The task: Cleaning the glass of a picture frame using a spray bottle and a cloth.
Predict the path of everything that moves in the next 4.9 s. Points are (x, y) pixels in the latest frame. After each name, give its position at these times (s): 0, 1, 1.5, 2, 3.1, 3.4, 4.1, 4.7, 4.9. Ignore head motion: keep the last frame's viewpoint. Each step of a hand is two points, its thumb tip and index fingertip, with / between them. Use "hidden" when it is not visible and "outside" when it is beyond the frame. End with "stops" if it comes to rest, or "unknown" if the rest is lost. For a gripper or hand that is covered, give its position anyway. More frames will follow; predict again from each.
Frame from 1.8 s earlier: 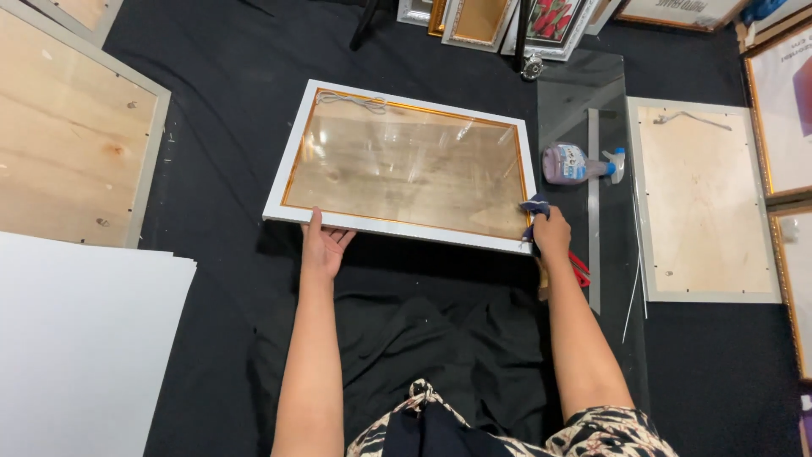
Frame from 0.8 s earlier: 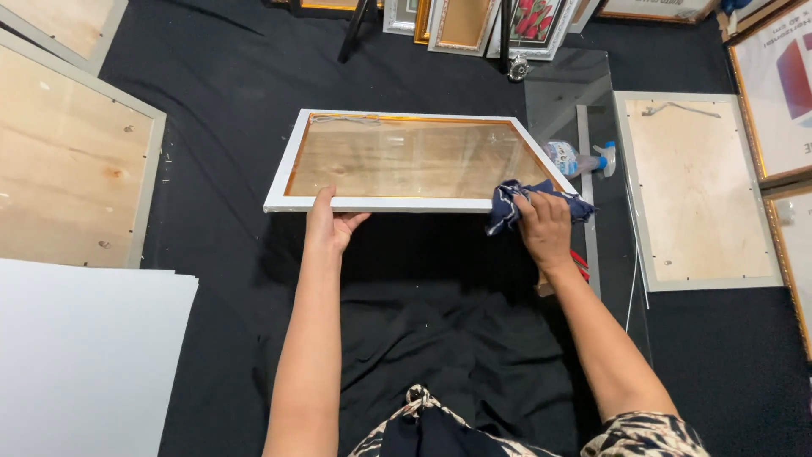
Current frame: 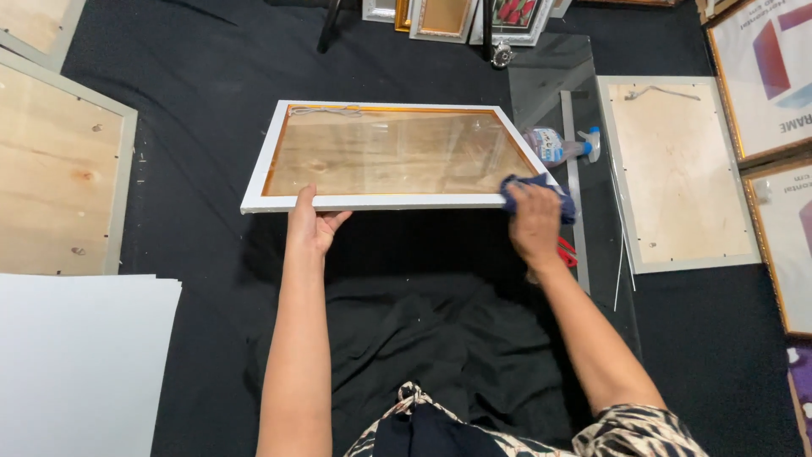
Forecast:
white picture frame with gold trim: (396, 152) (397, 154) (401, 146) (404, 154) (415, 150) (414, 153) (411, 151) (421, 151) (413, 155)
dark blue cloth: (537, 194) (378, 194) (496, 182) (392, 190) (318, 196) (400, 193) (528, 189) (354, 195) (476, 198)
left hand: (309, 180)/(313, 191) (307, 173)/(308, 183) (310, 167)/(319, 180) (288, 171)/(306, 187) (249, 171)/(281, 172) (260, 179)/(284, 177) (266, 186)/(279, 178) (268, 184)/(279, 178) (262, 186)/(272, 179)
right hand: (520, 212)/(508, 184) (354, 199)/(335, 184) (475, 186)/(463, 173) (366, 195)/(355, 183) (286, 208)/(268, 194) (367, 203)/(350, 188) (499, 195)/(487, 179) (326, 209)/(312, 191) (456, 200)/(447, 188)

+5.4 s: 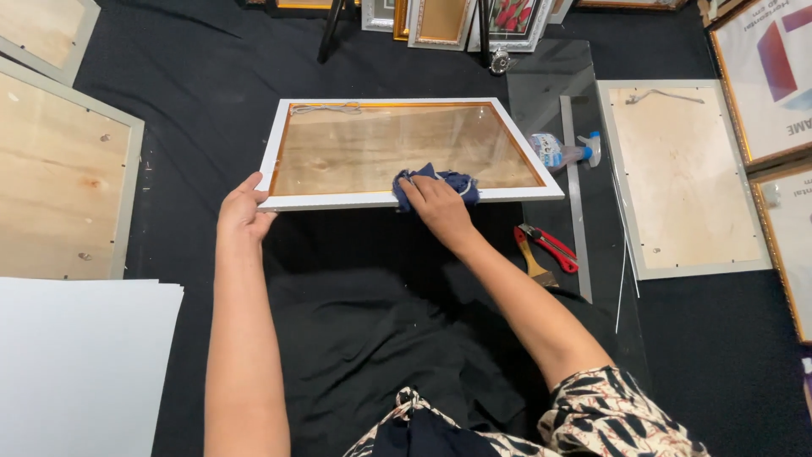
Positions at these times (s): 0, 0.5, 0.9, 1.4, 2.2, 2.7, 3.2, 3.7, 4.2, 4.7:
white picture frame with gold trim: (398, 150) (385, 152) (375, 166) (383, 173) (393, 131) (382, 127) (378, 137) (378, 139) (370, 138) (370, 134)
dark blue cloth: (435, 187) (518, 196) (488, 241) (487, 263) (371, 222) (341, 241) (365, 221) (420, 190) (468, 173) (446, 169)
left hand: (264, 195)/(253, 174) (249, 179)/(241, 173) (387, 203)/(366, 197) (360, 198)/(348, 188) (329, 179)/(337, 180) (325, 174)/(303, 169) (310, 176)/(292, 172) (309, 179)/(289, 173) (306, 176)/(285, 168) (299, 175)/(283, 166)
right hand: (415, 187)/(400, 177) (510, 193)/(495, 186) (486, 240)/(471, 228) (484, 269)/(469, 258) (356, 230)/(343, 217) (359, 249)/(345, 228) (340, 268)/(341, 223) (396, 208)/(378, 197) (446, 184)/(438, 166) (428, 179)/(409, 170)

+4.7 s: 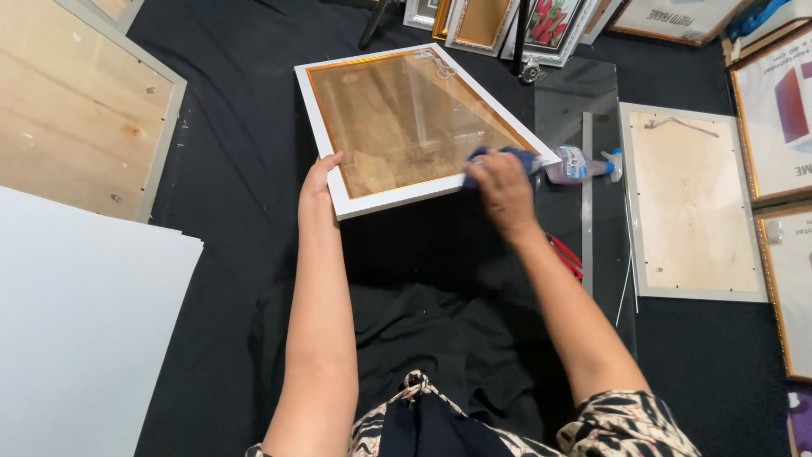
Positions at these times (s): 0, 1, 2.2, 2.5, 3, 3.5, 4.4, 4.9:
white picture frame with gold trim: (414, 126) (418, 125) (418, 126) (433, 140) (430, 141) (392, 135) (437, 137) (442, 140)
dark blue cloth: (500, 165) (451, 178) (551, 160) (549, 180) (509, 229) (471, 242) (515, 160) (483, 174)
left hand: (342, 155)/(325, 145) (344, 154)/(332, 148) (335, 161)/(331, 151) (337, 159)/(333, 147) (278, 164)/(319, 138) (401, 180)/(388, 177) (327, 155)/(336, 151) (320, 168)/(311, 159)
right hand: (480, 172)/(465, 161) (423, 187)/(410, 178) (528, 167)/(520, 156) (542, 183)/(534, 179) (508, 227)/(493, 220) (478, 244)/(462, 232) (513, 159)/(505, 154) (487, 166)/(477, 158)

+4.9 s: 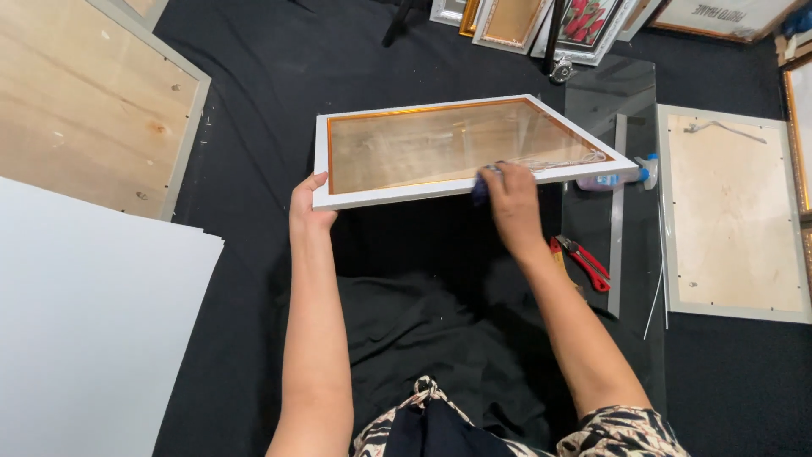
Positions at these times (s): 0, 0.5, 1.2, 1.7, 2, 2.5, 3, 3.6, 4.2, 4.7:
dark blue cloth: (486, 185) (441, 189) (422, 188) (376, 193) (533, 180) (478, 191) (568, 188) (395, 191) (423, 183) (409, 181)
left hand: (326, 174)/(319, 165) (323, 179)/(304, 165) (319, 174)/(299, 157) (318, 175)/(300, 160) (321, 178)/(300, 159) (319, 177)/(301, 158) (320, 179)/(304, 159) (321, 176)/(304, 159) (320, 174)/(300, 157) (315, 171)/(294, 155)
right hand: (490, 178)/(481, 169) (418, 194)/(400, 180) (398, 195)/(380, 182) (347, 204)/(325, 194) (502, 184)/(496, 171) (446, 195)/(434, 185) (547, 196)/(542, 176) (360, 199)/(351, 185) (392, 186)/(385, 179) (376, 188)/(364, 175)

